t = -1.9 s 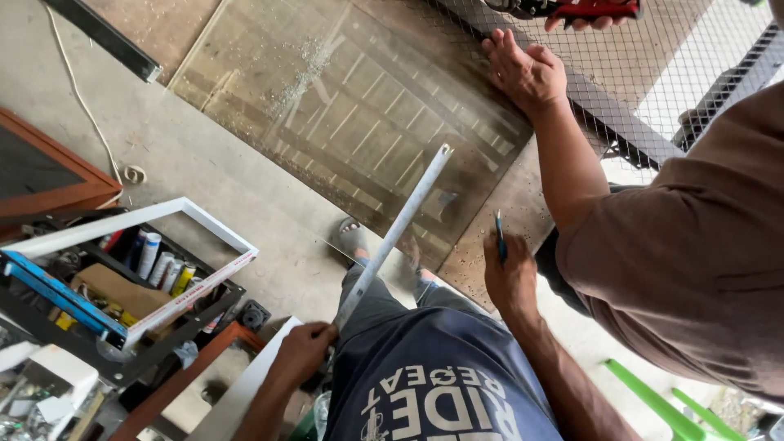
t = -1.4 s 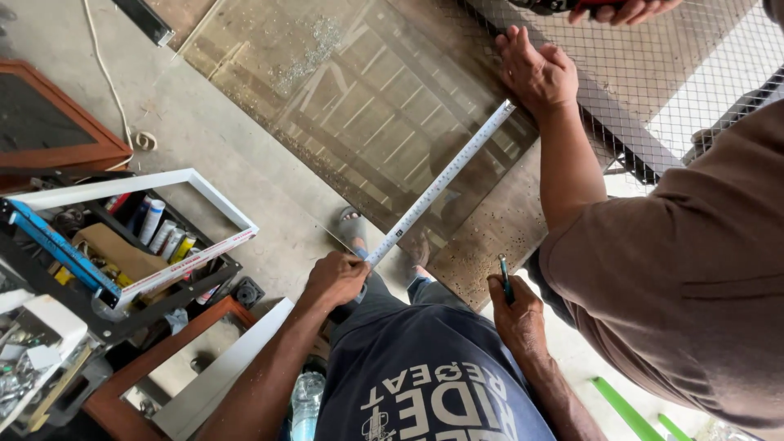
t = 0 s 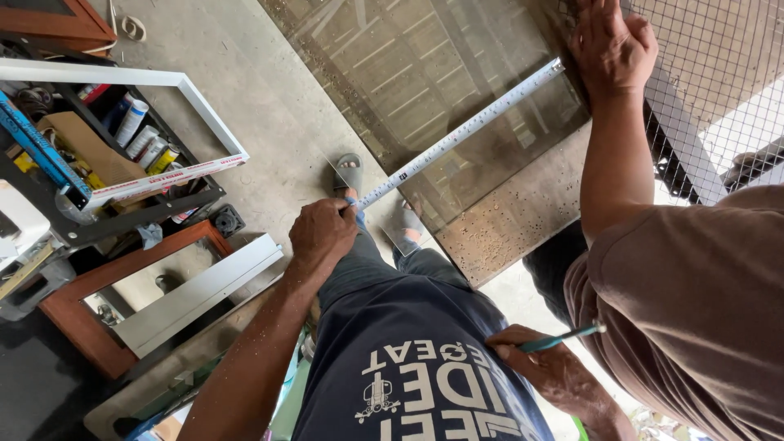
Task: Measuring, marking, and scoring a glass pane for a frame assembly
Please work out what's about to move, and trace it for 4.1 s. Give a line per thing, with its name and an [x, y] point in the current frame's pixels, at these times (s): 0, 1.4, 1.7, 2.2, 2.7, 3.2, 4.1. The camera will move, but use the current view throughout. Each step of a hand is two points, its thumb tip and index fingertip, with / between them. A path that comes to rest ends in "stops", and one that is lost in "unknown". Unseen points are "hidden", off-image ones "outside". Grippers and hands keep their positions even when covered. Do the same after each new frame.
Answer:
teal glass cutter: [551, 341] [561, 379] [559, 381] [565, 393] [560, 380] [512, 233] [486, 207]
left hand: [354, 204]/[353, 215] [354, 205]/[352, 214] [361, 209]/[356, 213] [367, 220]/[359, 229] [365, 219]/[359, 224] [365, 217]/[360, 213] [366, 215]/[359, 212]
right hand: [497, 352]/[485, 347] [513, 373]/[502, 349] [511, 364]/[498, 350] [516, 374]/[491, 347] [518, 375]/[500, 354] [472, 210]/[468, 199] [452, 189]/[453, 179]

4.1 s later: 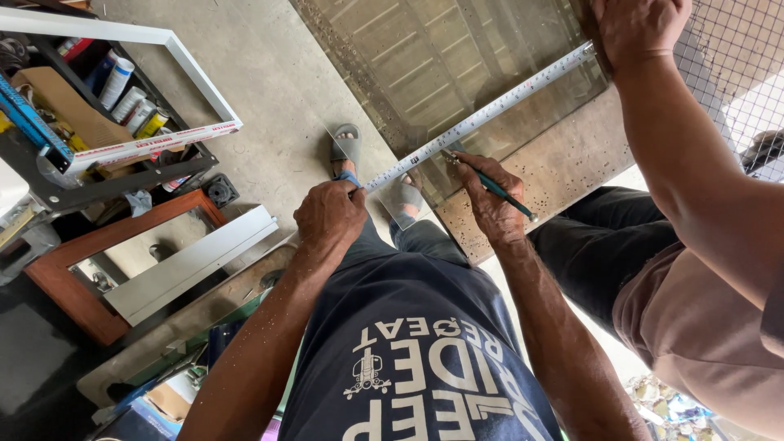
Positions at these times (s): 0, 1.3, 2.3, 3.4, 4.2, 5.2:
teal glass cutter: [490, 185] [472, 188] [520, 218] [500, 195] [533, 218] [533, 219]
right hand: [455, 165]/[456, 154] [448, 169]/[447, 153] [493, 191]/[495, 179] [469, 174]/[471, 161] [501, 191]/[500, 180] [500, 189]/[499, 178]

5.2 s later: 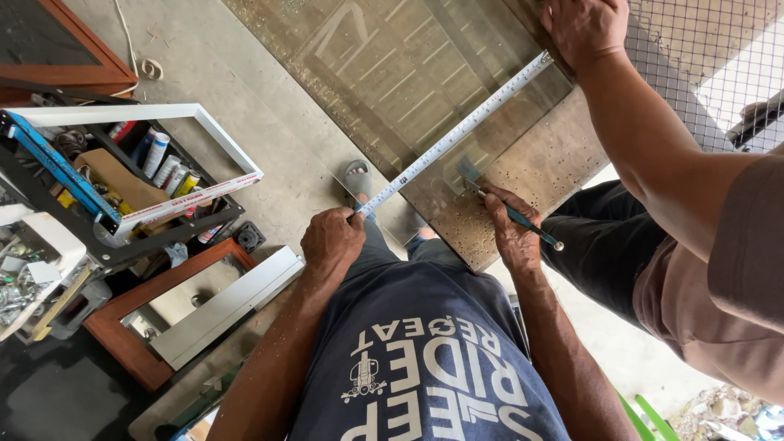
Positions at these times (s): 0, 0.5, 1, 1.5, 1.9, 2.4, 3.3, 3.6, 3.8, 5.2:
blue tape measure: [356, 213] [358, 213] [355, 211] [340, 203] [258, 130] [200, 75] [160, 19] [164, 21] [165, 22] outside
teal glass cutter: [517, 217] [485, 204] [488, 205] [504, 217] [489, 212] [458, 191] [407, 159] [400, 154] [395, 149] outside
left hand: [363, 216]/[354, 213] [363, 215]/[356, 211] [360, 216]/[356, 212] [342, 203]/[340, 202] [246, 112]/[254, 125] [177, 45]/[189, 62] outside outside/[144, 6] outside/[147, 10] outside
right hand: [480, 193]/[479, 183] [449, 188]/[450, 177] [455, 187]/[455, 176] [473, 197]/[472, 186] [466, 191]/[464, 185] [437, 158]/[438, 158] [386, 136]/[396, 135] [380, 132]/[389, 132] [375, 129]/[384, 128] outside

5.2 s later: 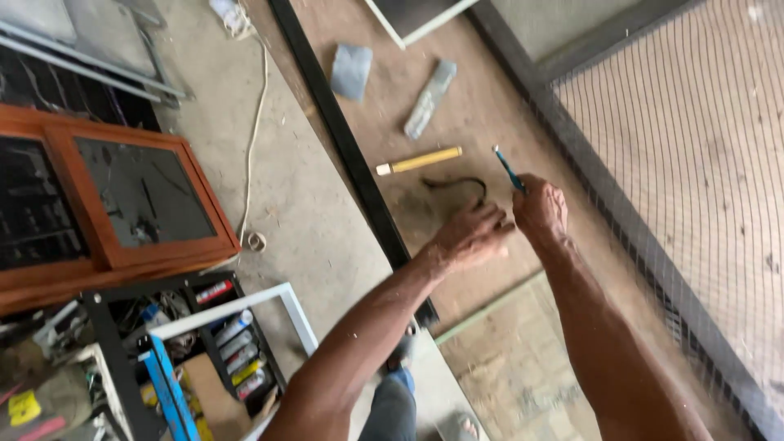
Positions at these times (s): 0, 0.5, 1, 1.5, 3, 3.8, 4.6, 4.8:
blue tape measure: [485, 228] [460, 227] stops
teal glass cutter: [510, 172] [526, 159] [526, 159] [526, 159] hidden hidden hidden hidden
long black straightedge: [345, 153] [354, 163] [335, 189] [337, 225] outside outside stops
small yellow-handled brush: [420, 160] [420, 160] [409, 170] [463, 174] outside outside outside outside
left hand: [504, 239]/[508, 228] [383, 190]/[342, 179] [354, 205]/[330, 197] [365, 263]/[345, 255] outside/[495, 423] outside stops
right hand: [516, 192]/[515, 182] [438, 180]/[420, 164] [444, 175]/[430, 161] [472, 185]/[476, 178] outside outside outside outside

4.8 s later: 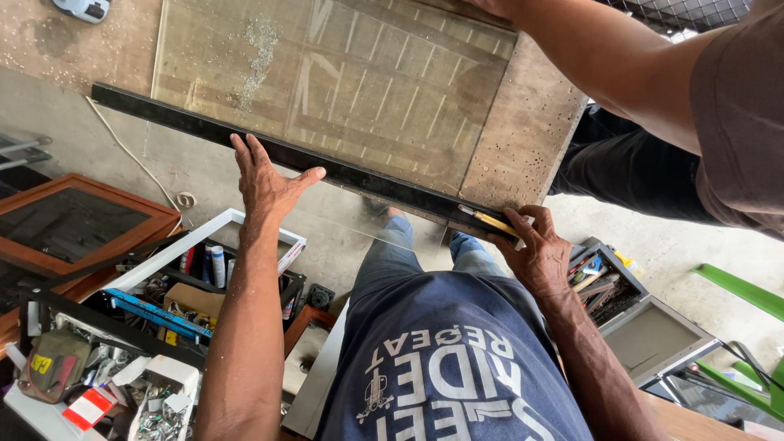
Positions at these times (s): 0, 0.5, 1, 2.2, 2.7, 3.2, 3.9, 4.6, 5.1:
long black straightedge: [306, 164] [307, 164] [313, 166] [303, 161] [301, 160] [281, 149] [287, 151] [309, 164] [314, 173]
left hand: [323, 169]/[249, 134] [321, 170]/[247, 134] [320, 170]/[244, 139] [320, 172]/[247, 133] [321, 169]/[248, 130] [368, 171]/[316, 109] [360, 120]/[355, 114] [337, 153]/[329, 142] [115, 24]/outside
right hand: [492, 235]/[505, 210] [490, 234]/[505, 208] [491, 237]/[502, 212] [485, 240]/[499, 212] [492, 237]/[507, 209] [491, 233]/[505, 208] [490, 230]/[505, 207] [490, 252]/[503, 222] [490, 243]/[508, 216]

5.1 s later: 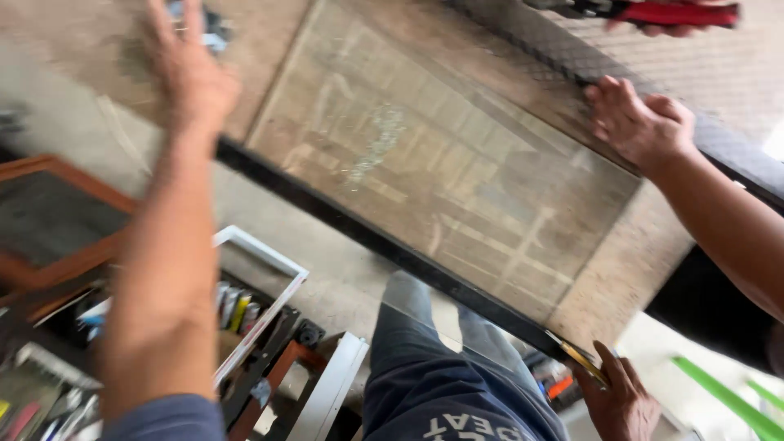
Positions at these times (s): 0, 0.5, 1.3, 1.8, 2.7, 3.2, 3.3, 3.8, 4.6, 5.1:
blue tape measure: [202, 29] [171, 88] [508, 440] outside [444, 405] [446, 407] [448, 409] [449, 406] [449, 401] [427, 408]
long black straightedge: [382, 243] [354, 222] [430, 270] [430, 270] [430, 270] [430, 270] [430, 270] [443, 283] stops
small yellow-handled brush: [578, 358] [579, 349] [552, 391] [669, 247] [640, 337] [630, 334] [626, 334] [586, 352] [576, 355] [581, 346]
left hand: [228, 68]/outside [174, 85]/[181, 99] outside/[499, 411] outside [451, 373]/[445, 370] [448, 377]/[441, 374] [448, 377]/[441, 374] [450, 378]/[442, 370] [449, 374]/[445, 365] [419, 371]/[412, 361]
right hand: [573, 363]/[597, 341] [564, 340]/[562, 319] [548, 424]/[544, 412] [658, 260]/[663, 246] [629, 341]/[630, 335] [619, 338]/[621, 331] [616, 339]/[617, 332] [572, 367]/[585, 343] [561, 369]/[579, 342] [569, 357]/[587, 335]

